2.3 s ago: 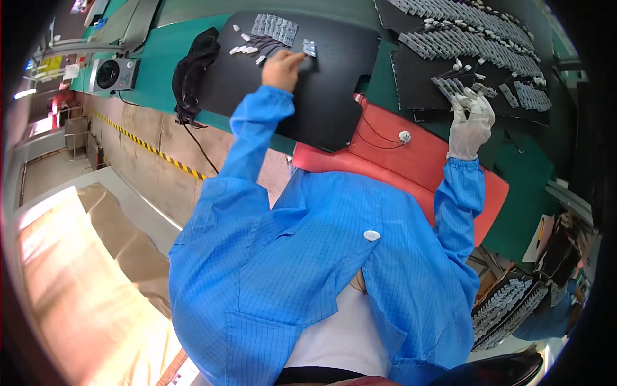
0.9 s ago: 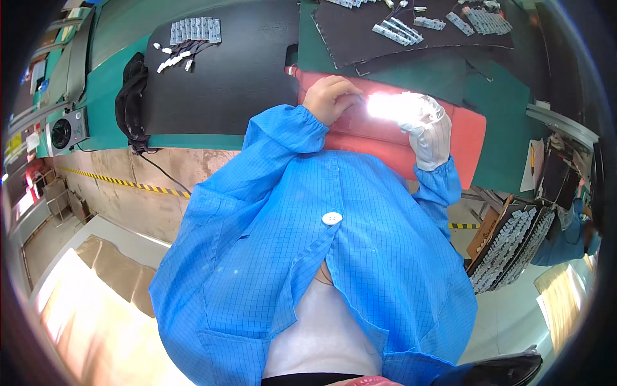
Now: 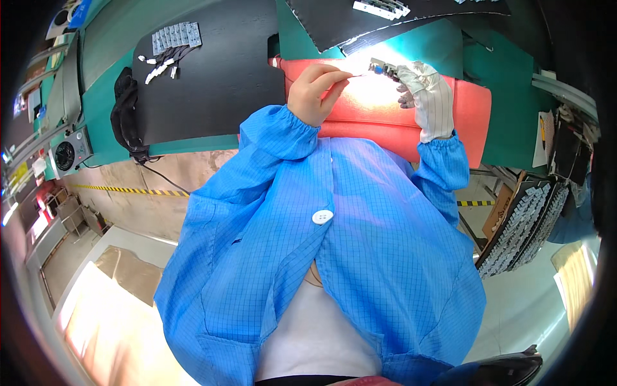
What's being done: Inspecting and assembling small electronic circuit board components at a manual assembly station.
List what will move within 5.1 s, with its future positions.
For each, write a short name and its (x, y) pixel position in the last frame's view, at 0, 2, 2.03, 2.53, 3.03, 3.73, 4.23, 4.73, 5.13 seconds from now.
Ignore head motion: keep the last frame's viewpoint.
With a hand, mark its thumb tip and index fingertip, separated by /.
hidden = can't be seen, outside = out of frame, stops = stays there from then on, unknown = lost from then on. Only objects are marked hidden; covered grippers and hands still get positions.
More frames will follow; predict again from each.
small LED circuit board with wire: (385, 69) (203, 31) stops
small LED circuit board with wire: (372, 10) (388, 73) (387, 75) (379, 80) (381, 71) (313, 29) (214, 35) stops
small LED circuit board with wire: (383, 6) (383, 6) (383, 6) (383, 6) (383, 6) (381, 7) (378, 47) (370, 72) (380, 86)
left hand: (344, 82)/(348, 74) (342, 73)/(345, 68) (341, 74)/(343, 69) (345, 85)/(349, 76) (346, 85)/(347, 77) (291, 43)/(291, 36) (226, 48)/(222, 39) (341, 72)/(344, 65) (345, 78)/(350, 70)
right hand: (404, 69)/(403, 67) (395, 87)/(403, 62) (395, 89)/(402, 63) (397, 72)/(391, 74) (400, 67)/(395, 71) (389, 12)/(396, 2) (382, 51)/(384, 42) (384, 85)/(375, 71) (392, 99)/(392, 76)

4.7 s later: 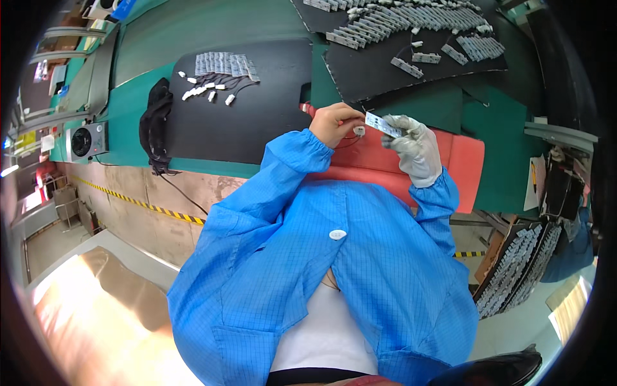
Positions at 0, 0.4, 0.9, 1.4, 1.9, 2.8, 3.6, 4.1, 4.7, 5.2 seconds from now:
small LED circuit board with wire: (383, 125) (389, 137) (391, 134) (396, 126) (386, 127) (257, 70) stops
small LED circuit board with wire: (407, 68) (407, 68) (407, 68) (407, 68) (407, 68) (372, 114) (393, 132) (393, 132) (394, 125) (384, 139)
left hand: (358, 123)/(362, 117) (361, 129)/(366, 123) (365, 136)/(367, 127) (365, 134)/(367, 127) (369, 136)/(367, 132) (322, 97)/(320, 78) (359, 134)/(365, 126) (364, 135)/(367, 128) (363, 134)/(364, 126) (367, 135)/(366, 133)
right hand: (394, 137)/(387, 125) (399, 149)/(400, 129) (405, 126)/(402, 130) (411, 121)/(407, 125) (426, 97)/(421, 87) (386, 118)/(383, 101) (406, 141)/(399, 131) (407, 125)/(403, 127) (411, 125)/(409, 123) (423, 82)/(433, 69)

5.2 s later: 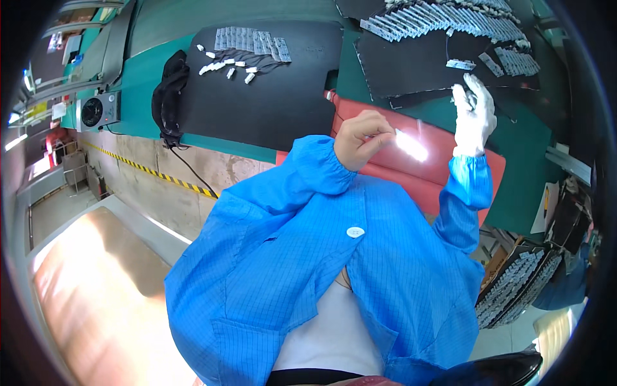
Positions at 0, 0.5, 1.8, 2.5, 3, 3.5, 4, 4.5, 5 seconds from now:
small LED circuit board with wire: (411, 146) (289, 54) stops
small LED circuit board with wire: (461, 65) (437, 81) (422, 135) (428, 130) (535, 168) hidden hidden hidden hidden
small LED circuit board with wire: (491, 65) (491, 65) (491, 65) (491, 65) (491, 65) (489, 63) (397, 121) (423, 118) (416, 140)
left hand: (392, 137)/(392, 135) (280, 69)/(281, 65) (389, 133)/(394, 126) (392, 129)/(398, 124) (308, 81)/(308, 73) (312, 94)/(313, 87) (379, 116)/(385, 107) (391, 128)/(391, 120) (393, 134)/(381, 126)
right hand: (456, 88)/(468, 76) (440, 89)/(442, 79) (438, 134)/(432, 128) (446, 134)/(437, 127) (525, 174)/(531, 175) (485, 65)/(493, 62) (410, 128)/(403, 112) (438, 129)/(428, 116) (427, 150)/(429, 135)

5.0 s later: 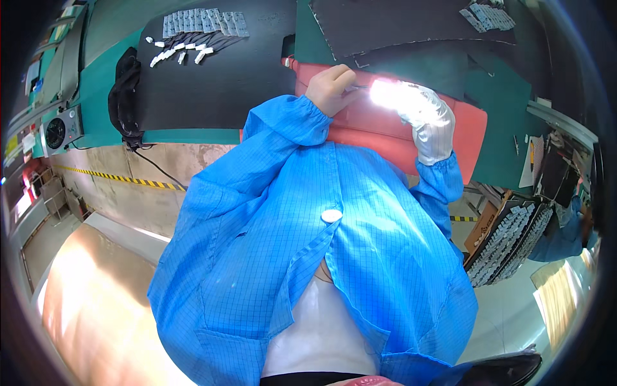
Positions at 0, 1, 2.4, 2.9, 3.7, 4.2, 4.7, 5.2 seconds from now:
small LED circuit board with wire: (390, 96) (395, 85) (249, 16) stops
small LED circuit board with wire: hidden hidden hidden hidden (368, 48) (396, 60) (389, 90) (390, 98)
bunch of wired LED circuit boards: outside outside outside outside (392, 13) stops
left hand: (365, 93)/(350, 86) (356, 93)/(359, 86) (260, 28)/(233, 20) (281, 56)/(265, 40) (338, 39)/(346, 23) (361, 74)/(364, 66) (361, 84)/(355, 79) (362, 97)/(366, 87)
right hand: (404, 106)/(405, 91) (419, 82)/(408, 83) (412, 81)/(402, 80) outside (376, 51)/(375, 43) (417, 66)/(405, 60) (398, 103)/(399, 84) (408, 87)/(400, 87)

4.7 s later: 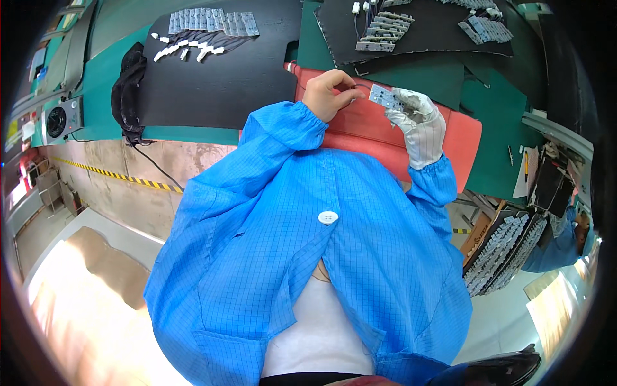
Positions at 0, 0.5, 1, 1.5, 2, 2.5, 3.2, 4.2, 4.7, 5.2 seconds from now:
small LED circuit board with wire: (386, 97) (387, 106) (393, 92) (389, 90) (256, 22) stops
small LED circuit board with wire: (375, 46) (375, 46) (375, 46) (375, 46) (372, 53) (393, 89) (390, 103) (392, 91) (277, 40) (261, 21)
small LED circuit board with wire: (378, 40) (378, 40) (378, 40) (378, 40) (378, 40) (378, 40) (378, 40) (378, 40) (376, 41) (386, 79)
left hand: (359, 92)/(353, 87) (359, 104)/(363, 95) (358, 101)/(362, 92) (366, 92)/(366, 87) (276, 46)/(276, 36) (357, 89)/(357, 79) (356, 101)/(360, 95) (363, 102)/(367, 93) (275, 56)/(273, 51) (262, 36)/(255, 32)
right hand: (394, 110)/(395, 92) (404, 95)/(396, 96) (409, 90)/(402, 92) (399, 73)/(402, 62) (380, 53)/(381, 45) (411, 100)/(396, 83) (401, 116)/(403, 98) (414, 86)/(406, 87) (383, 48)/(388, 33) (389, 82)/(394, 76)

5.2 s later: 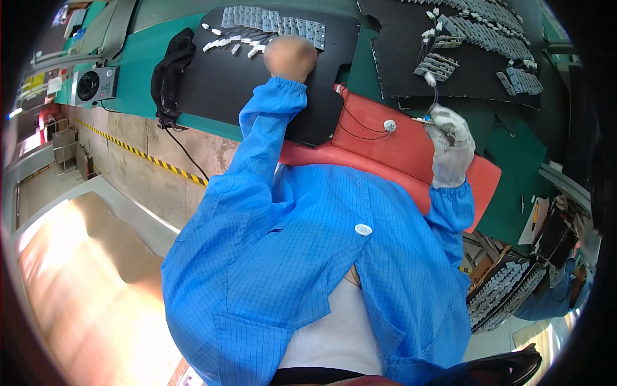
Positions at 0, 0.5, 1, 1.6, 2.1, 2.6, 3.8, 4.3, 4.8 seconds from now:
small LED circuit board with wire: (427, 121) (425, 132) (427, 141) (428, 137) (428, 132) (427, 149) (326, 29) stops
small LED circuit board with wire: (430, 74) (430, 74) (430, 74) (430, 74) (430, 74) (430, 74) (409, 134) (429, 133) (435, 139)
left hand: (317, 52)/(311, 47) (394, 122)/(401, 117) (396, 127)/(400, 121) (394, 132)/(398, 126) (392, 131)/(398, 125) (412, 144)/(416, 141) (393, 124)/(402, 113) (397, 125)/(401, 119) (396, 131)/(403, 124)
right hand: (428, 123)/(434, 118) (435, 143)/(432, 130) (427, 155)/(434, 135) (443, 135)/(437, 132) (444, 133)/(437, 133) (457, 123)/(445, 115) (418, 135)/(417, 122) (431, 149)/(433, 126) (436, 155)/(443, 133)

